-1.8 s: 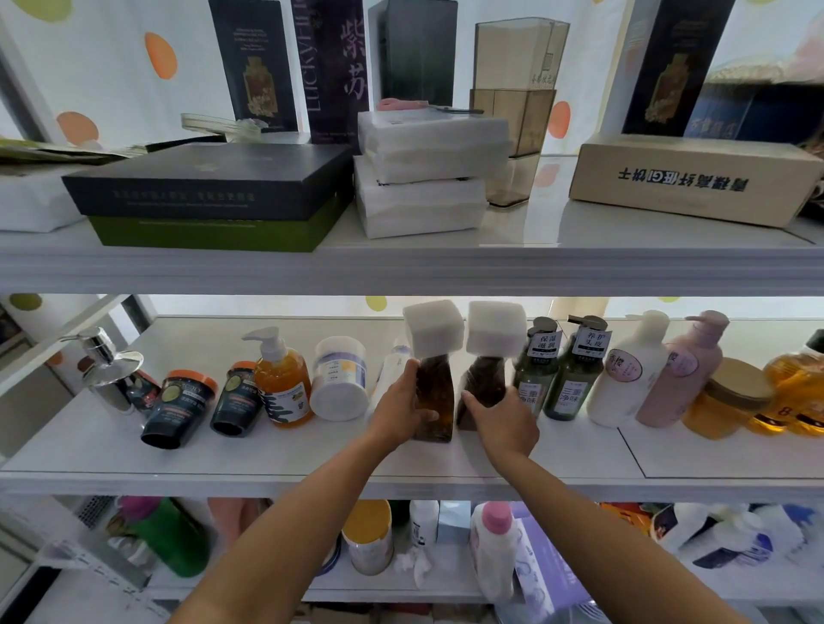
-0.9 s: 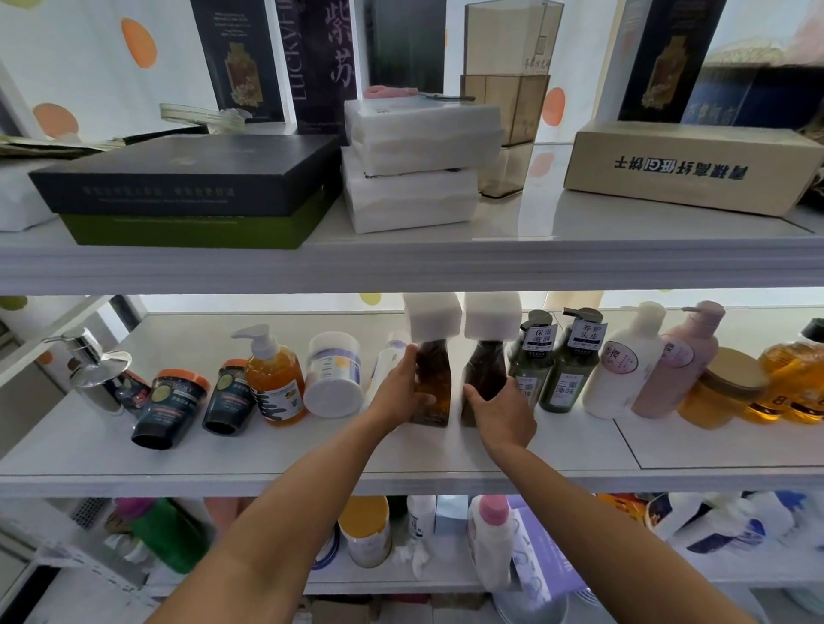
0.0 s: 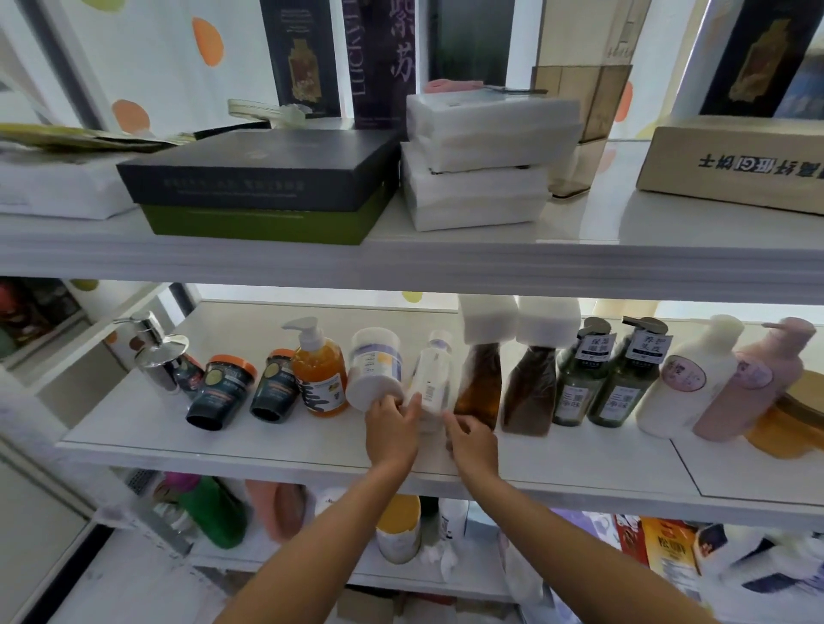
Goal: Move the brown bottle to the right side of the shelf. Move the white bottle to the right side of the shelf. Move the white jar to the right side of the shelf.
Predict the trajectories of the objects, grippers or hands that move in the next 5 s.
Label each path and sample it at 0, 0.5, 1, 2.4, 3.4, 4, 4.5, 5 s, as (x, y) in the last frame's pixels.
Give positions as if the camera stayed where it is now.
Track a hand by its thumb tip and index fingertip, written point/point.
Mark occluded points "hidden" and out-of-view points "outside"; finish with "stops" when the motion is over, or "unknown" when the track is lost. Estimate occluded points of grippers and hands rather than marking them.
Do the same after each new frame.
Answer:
left hand: (417, 390)/(409, 400) (424, 401)/(413, 412) (425, 428)/(414, 406) (424, 425)/(414, 409) (386, 410)/(391, 362) (379, 432)/(365, 382) (353, 422)/(357, 394) (355, 418)/(338, 388)
right hand: (444, 409)/(439, 423) (426, 405)/(435, 416) (429, 433)/(432, 418) (447, 427)/(452, 414) (397, 449)/(401, 423) (375, 434)/(400, 389) (396, 426)/(399, 403) (379, 420)/(398, 403)

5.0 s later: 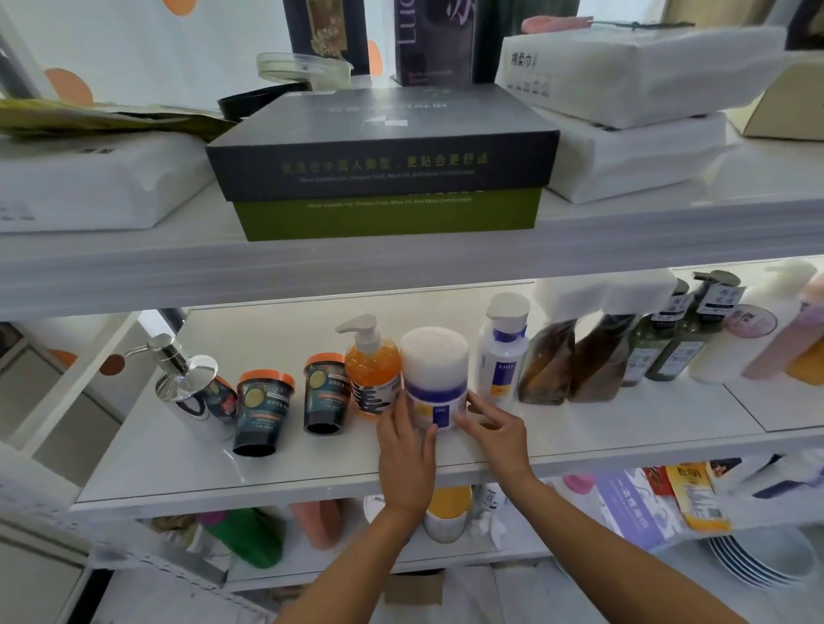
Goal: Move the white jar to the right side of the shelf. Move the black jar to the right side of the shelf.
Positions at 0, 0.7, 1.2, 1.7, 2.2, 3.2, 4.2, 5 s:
left hand: (438, 417)/(402, 386) (413, 410)/(401, 404) (383, 395)/(343, 351) (320, 407)/(296, 393) (325, 415)/(311, 406) (317, 413)/(296, 395) (258, 409)/(242, 422) (252, 438)/(250, 420)
right hand: (455, 414)/(465, 392) (463, 407)/(462, 415) (392, 417)/(393, 404) (344, 426)/(346, 424) (320, 421)/(329, 420) (332, 424)/(332, 422) (276, 421)/(275, 447) (266, 447)/(282, 419)

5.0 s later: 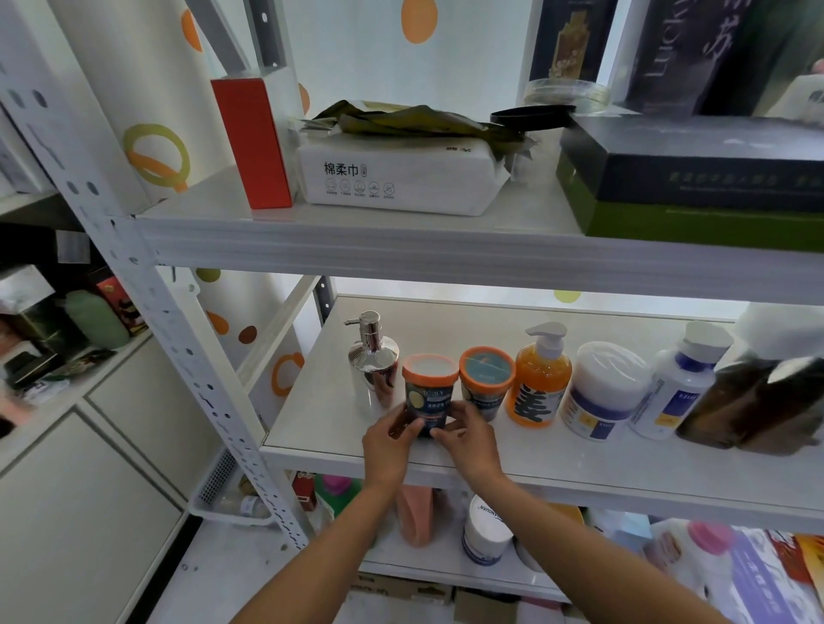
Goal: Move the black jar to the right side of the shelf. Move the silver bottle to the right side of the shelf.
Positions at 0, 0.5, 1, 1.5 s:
black jar with orange lid: (429, 392) (428, 380) (428, 375) (428, 373)
left hand: (421, 419)/(415, 402) (417, 411)/(421, 405) (411, 411)/(411, 389) (395, 402)/(354, 380)
right hand: (431, 430)/(443, 408) (439, 413)/(445, 406) (443, 416)/(445, 391) (412, 422)/(415, 405)

